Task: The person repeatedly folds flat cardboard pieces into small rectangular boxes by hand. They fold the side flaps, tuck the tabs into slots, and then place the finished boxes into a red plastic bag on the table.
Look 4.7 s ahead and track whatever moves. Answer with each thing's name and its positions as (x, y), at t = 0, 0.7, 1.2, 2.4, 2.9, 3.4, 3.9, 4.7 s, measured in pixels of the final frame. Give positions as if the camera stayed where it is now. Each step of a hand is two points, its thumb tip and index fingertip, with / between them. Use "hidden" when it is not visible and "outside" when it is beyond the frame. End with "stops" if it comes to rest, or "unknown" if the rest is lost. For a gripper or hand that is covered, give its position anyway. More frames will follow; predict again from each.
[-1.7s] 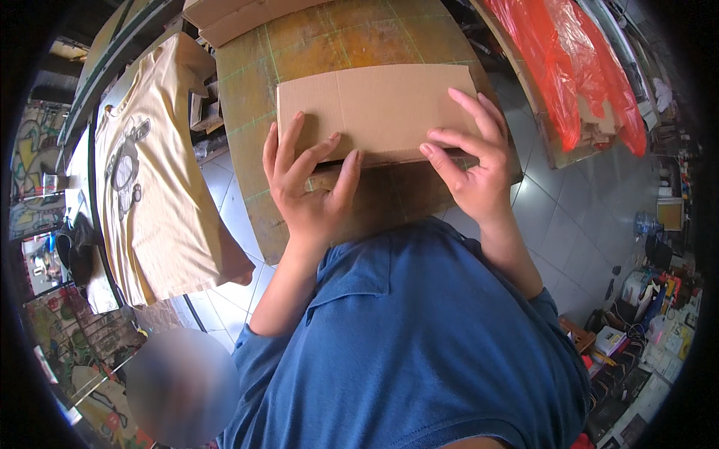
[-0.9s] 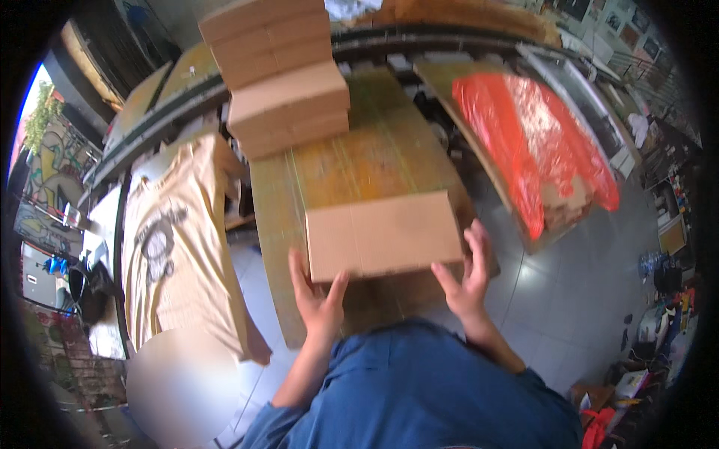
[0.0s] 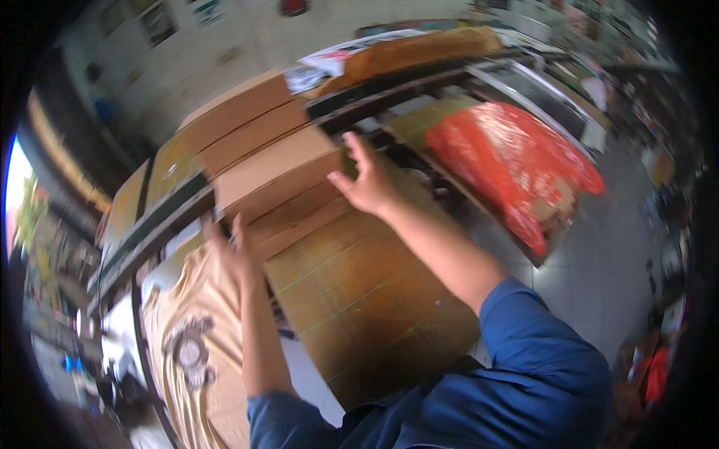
brown cardboard box blank: hidden (542, 200) (533, 199) (543, 198) (580, 233) (606, 268) (473, 268) (400, 325)
left hand: (241, 219)/(219, 216) (535, 260)/(540, 236) (529, 234)/(525, 214) (532, 243)/(522, 235) (517, 245)/(533, 251) (548, 252)/(547, 255) (429, 357)/(417, 326) (380, 433)/(371, 415)
right hand: (331, 175)/(349, 133) (557, 218)/(560, 200) (547, 217)/(540, 198) (567, 197)/(569, 194) (610, 249)/(615, 249) (657, 262)/(664, 250) (601, 218)/(576, 200) (477, 357)/(454, 353)

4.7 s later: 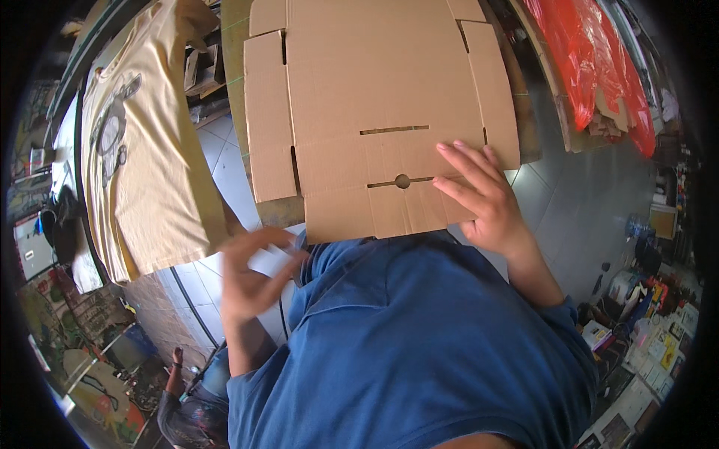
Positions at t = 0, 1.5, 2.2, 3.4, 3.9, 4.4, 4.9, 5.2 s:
brown cardboard box blank: (384, 107) (377, 110) (381, 113) (389, 91) (381, 79) (385, 67) (384, 67) (383, 86)
left hand: (301, 262)/(297, 230) (292, 152)/(279, 143) (305, 155)/(303, 144) (314, 185)/(299, 148) (315, 164)/(300, 142) (317, 152)/(303, 121) (341, 146)/(352, 135) (353, 182)/(361, 166)
right hand: (463, 207)/(440, 183) (463, 208)/(444, 188) (478, 205)/(462, 190) (503, 121)/(516, 108) (527, 142)/(516, 108) (464, 135)/(477, 107) (458, 137)/(446, 126) (465, 164)/(459, 157)

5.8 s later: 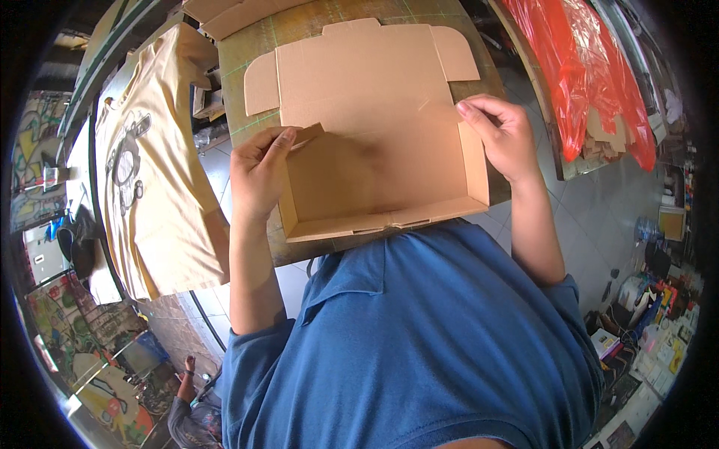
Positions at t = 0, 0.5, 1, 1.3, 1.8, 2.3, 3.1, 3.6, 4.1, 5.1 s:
brown cardboard box blank: (376, 146) (374, 152) (375, 165) (376, 164) (385, 195) (385, 155) (379, 128) (387, 153) (388, 158) (380, 150)
left hand: (289, 133)/(296, 131) (291, 142)/(279, 124) (286, 162)/(262, 139) (291, 162)/(282, 139) (251, 190)/(278, 175) (201, 168)/(241, 113) (255, 127)/(270, 109) (227, 144)/(264, 114) (265, 159)/(275, 121) (363, 214)/(284, 148)
right hand: (458, 108)/(453, 109) (448, 116)/(448, 114) (454, 140)/(452, 131) (453, 136)/(458, 135) (505, 156)/(478, 108) (522, 94)/(486, 62) (486, 69)/(468, 63) (510, 96)/(475, 85) (496, 125)/(473, 94) (418, 196)/(447, 144)

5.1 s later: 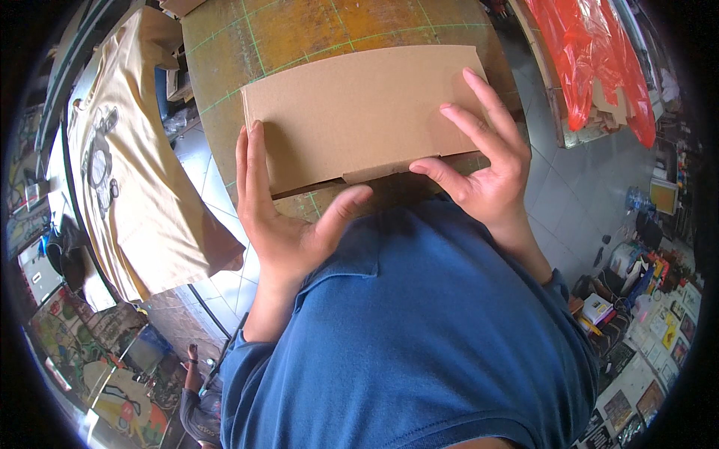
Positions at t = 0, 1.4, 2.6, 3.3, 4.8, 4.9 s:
left hand: (353, 189)/(257, 122) (352, 170)/(351, 164) (196, 3)/(133, 10) (549, 133)/(538, 71) (551, 150)/(540, 107) (551, 151)/(541, 111)
right hand: (414, 166)/(446, 108) (413, 158)/(411, 151) outside (601, 122)/(606, 108) (623, 119)/(625, 117) (626, 123)/(628, 121)

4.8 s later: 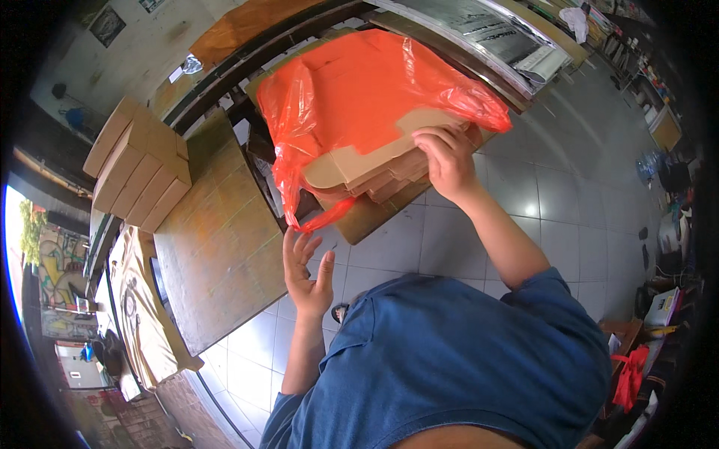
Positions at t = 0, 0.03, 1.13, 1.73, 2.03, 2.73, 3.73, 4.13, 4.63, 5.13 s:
brown cardboard box blank: (380, 154) (380, 152) (476, 248) (191, 274) (206, 278) (212, 284) (205, 274) stops
left hand: (326, 253)/(293, 229) (326, 254)/(295, 231) (335, 236)/(383, 231) (217, 367)/(213, 328) (238, 347)/(248, 335) (184, 323)/(179, 311) (194, 290)/(186, 279) (196, 286)/(189, 279) stops
right hand: (427, 144)/(421, 141) (429, 144)/(424, 141) (585, 249)/(584, 235) (258, 149)/(250, 138) (222, 252)/(220, 223) (299, 295)/(301, 280) (249, 279)/(242, 273) stops

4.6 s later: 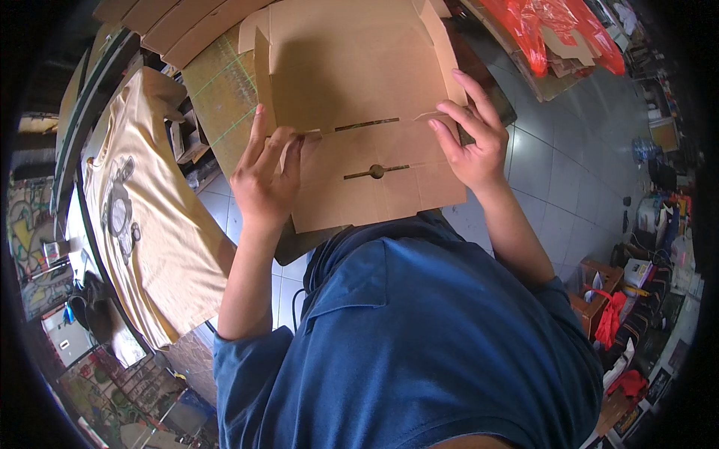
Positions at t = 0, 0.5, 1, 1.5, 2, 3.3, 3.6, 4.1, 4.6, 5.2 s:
brown cardboard box blank: (359, 99) (359, 101) (361, 102) (355, 91) (355, 63) (356, 78) (361, 93) (363, 97) (358, 102) (393, 137)
left hand: (295, 140)/(291, 129) (296, 139)/(290, 128) (270, 186)/(290, 119) (290, 219)/(294, 118) (288, 134)/(246, 98) (273, 121)/(263, 111) (277, 96)/(281, 100) (283, 108)/(270, 102) (281, 120)/(264, 108) (210, 196)/(271, 156)
right hand: (437, 120)/(441, 105) (435, 113)/(440, 101) (454, 168)/(438, 98) (463, 161)/(454, 99) (441, 110)/(476, 73) (454, 79)/(455, 55) (429, 45)/(430, 42) (423, 55)/(421, 54) (423, 49)/(428, 29) (507, 42)/(449, 50)

